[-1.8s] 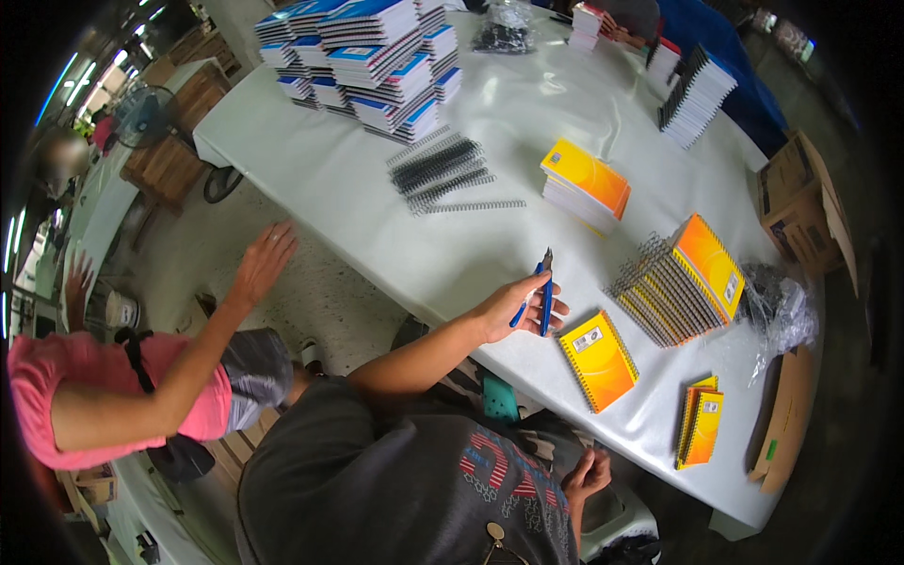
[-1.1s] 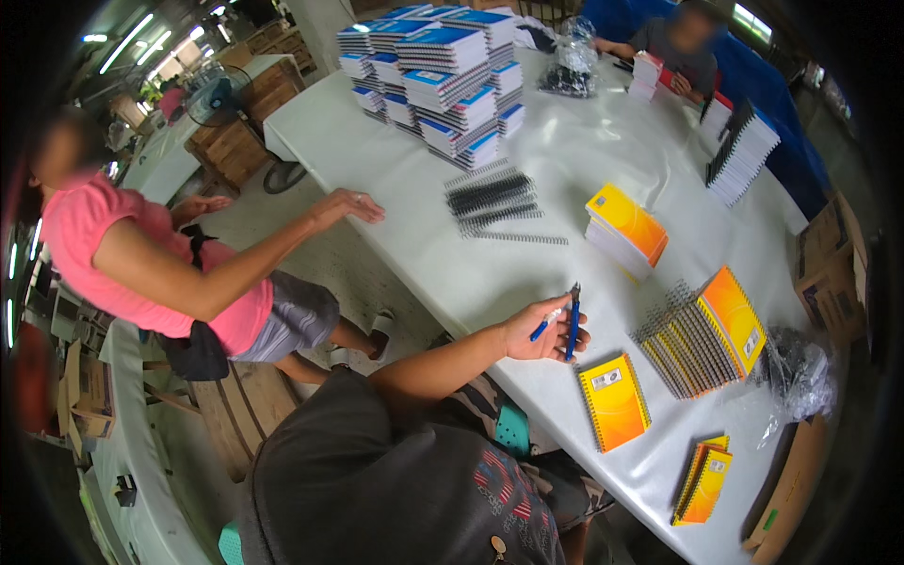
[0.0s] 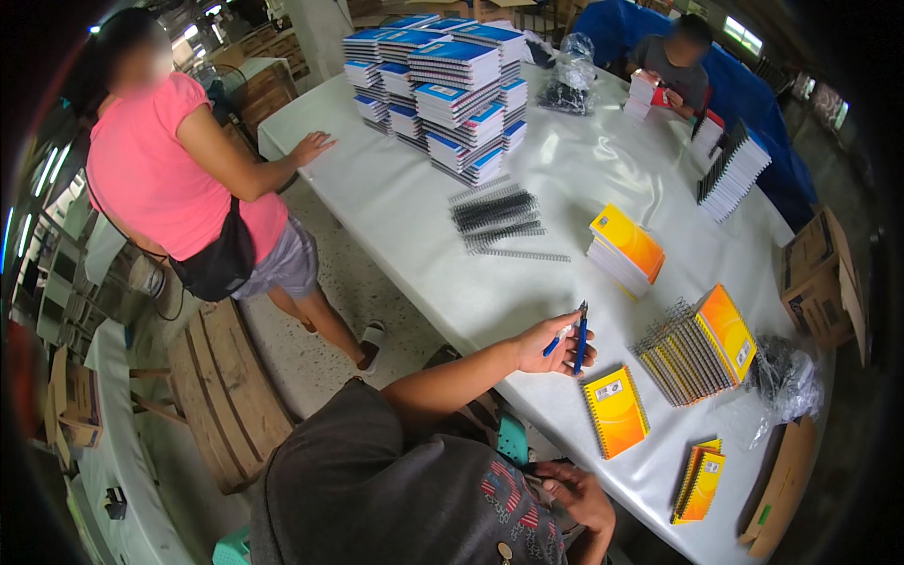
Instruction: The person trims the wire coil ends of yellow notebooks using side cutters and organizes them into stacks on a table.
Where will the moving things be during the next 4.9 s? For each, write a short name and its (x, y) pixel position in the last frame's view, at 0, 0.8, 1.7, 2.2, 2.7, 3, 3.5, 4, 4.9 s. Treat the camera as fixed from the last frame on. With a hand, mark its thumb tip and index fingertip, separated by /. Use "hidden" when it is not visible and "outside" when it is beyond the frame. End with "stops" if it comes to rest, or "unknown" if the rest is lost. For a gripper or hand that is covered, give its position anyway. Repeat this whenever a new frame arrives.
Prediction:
blue-handled side cutters: (573, 336) (574, 335) (569, 333) (569, 334) (569, 334) (568, 334) (568, 335) (565, 334) (554, 412)
left hand: (576, 310)/(591, 337) (575, 311)/(591, 337) (571, 311)/(587, 338) (570, 310)/(588, 338) (570, 309)/(588, 337) (570, 309)/(588, 338) (569, 310)/(587, 338) (566, 310)/(585, 337) (558, 389)/(568, 421)
right hand: (545, 484)/(543, 467) (573, 394)/(591, 366) (567, 395)/(585, 374) (566, 393)/(584, 374) unknown

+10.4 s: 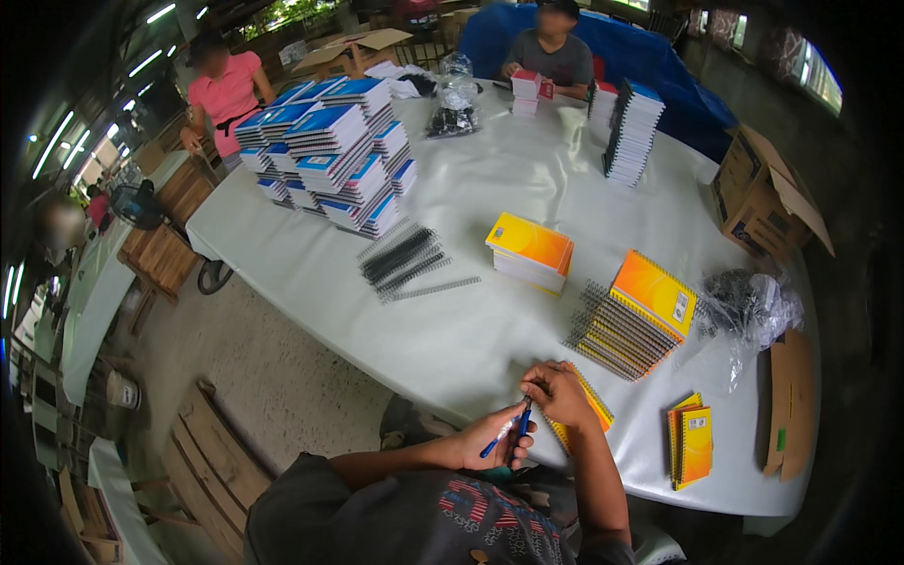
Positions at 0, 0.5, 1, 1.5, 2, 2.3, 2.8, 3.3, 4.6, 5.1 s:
blue-handled side cutters: (514, 427) (513, 429) (510, 427) (511, 428) (515, 429) (515, 430) (513, 432) (506, 430) (499, 398) (489, 336)
left hand: (523, 402)/(534, 429) (521, 404)/(533, 431) (520, 399)/(529, 431) (521, 402)/(529, 431) (529, 400)/(537, 431) (529, 399)/(537, 432) (527, 401)/(535, 432) (515, 399)/(526, 428) (501, 409)/(479, 395) (495, 349)/(484, 321)

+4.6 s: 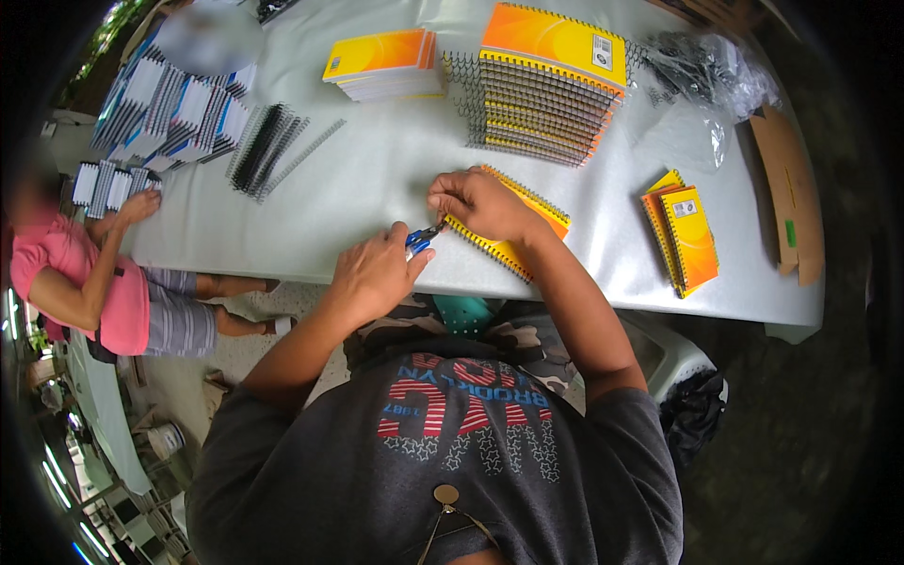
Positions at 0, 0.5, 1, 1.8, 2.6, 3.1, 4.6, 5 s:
blue-handled side cutters: (418, 240) (381, 176) (385, 175) (387, 175) (388, 171) (391, 170) (401, 161) (402, 158)
left hand: (424, 252)/(395, 246) (396, 186)/(370, 162) (401, 184)/(377, 163) (401, 183)/(377, 163) (404, 180)/(379, 159) (406, 178)/(382, 159) (403, 179)/(392, 146) (406, 176)/(394, 145)
right hand: (432, 200)/(439, 207) (447, 196)/(450, 197) (474, 175)/(472, 176) (391, 329)/(393, 332) (483, 306)/(482, 301) (482, 285)/(483, 281) (513, 254)/(552, 186) (501, 269)/(533, 194)

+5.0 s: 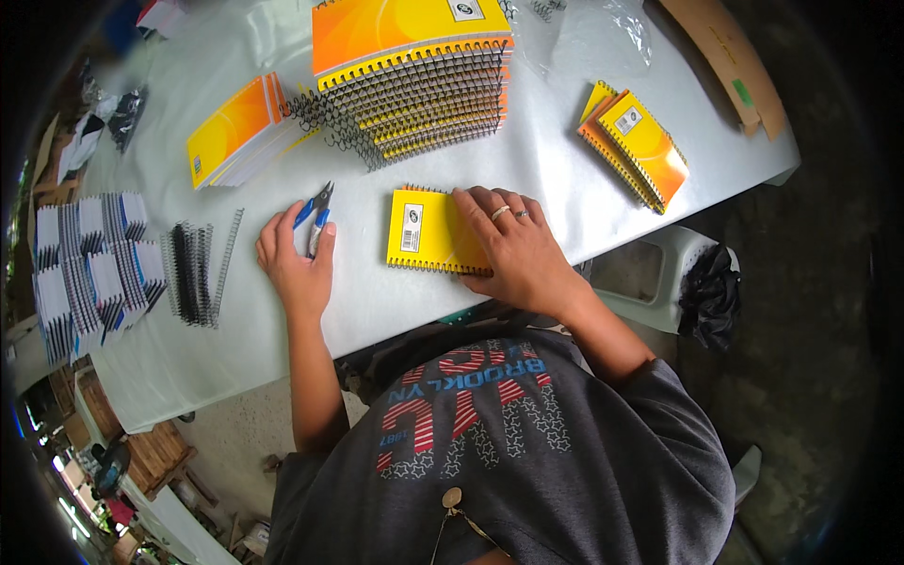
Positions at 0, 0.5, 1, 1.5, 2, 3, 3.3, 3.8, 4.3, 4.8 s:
yellow spiral notebook: (444, 232) (460, 220) (411, 177) (412, 176) (640, 171) (606, 142) (612, 148) (613, 153) (613, 148) (604, 137)
yellow spiral notebook: (427, 189) (438, 216) (448, 241) (658, 143) (620, 113) (615, 103) (622, 110) hidden hidden hidden
small stack of yellow notebooks: (633, 147) (633, 147) (633, 147) (633, 147) (633, 147) (592, 169) (599, 174) (602, 176) (605, 170) (594, 160)
left hand: (329, 229)/(300, 205) (438, 251)/(447, 201) (384, 212)/(387, 189) (388, 214)/(387, 182) (590, 174)/(614, 176) (594, 183)/(575, 93) (592, 193)/(584, 102) (580, 195)/(581, 87) (586, 198)/(577, 83) (586, 180)/(557, 80)
right hand: (468, 274)/(462, 187) (476, 264)/(482, 185) (486, 252)/(493, 206) (676, 140)/(675, 133) (643, 121)/(638, 108) (684, 119)/(638, 107) (660, 173)/(652, 136) (615, 210)/(646, 127) (630, 161)/(660, 133) (654, 159)/(659, 146)

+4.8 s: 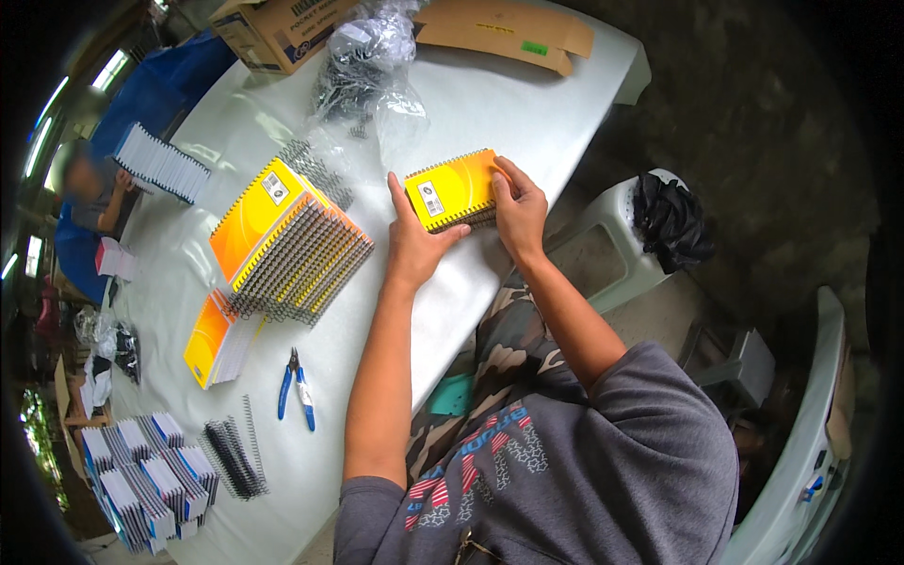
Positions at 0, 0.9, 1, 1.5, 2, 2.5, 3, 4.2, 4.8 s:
blue-handled side cutters: (295, 386) (295, 386) (295, 386) (295, 386) (295, 386) (295, 386) (300, 381) (320, 432) (380, 416)
pair of yellow spiral notebooks: (260, 219) (260, 219) (260, 219) (260, 219) (253, 214) (367, 353) (379, 353) (390, 344) (393, 343)
left hand: (465, 230)/(394, 178) (454, 223)/(410, 182) (456, 222)/(417, 184) (429, 220)/(375, 180) (267, 254)/(248, 232) (356, 369)/(343, 353) (320, 393)/(282, 389) (323, 424)/(337, 413) (358, 412)/(398, 390)
right hand: (498, 171)/(500, 157) (502, 176)/(521, 149) (504, 176)/(521, 149) (504, 177)/(529, 151) (406, 246)/(407, 197) (412, 333)/(393, 309) (420, 351)/(378, 341) (340, 378)/(336, 371) (334, 379)/(328, 369)

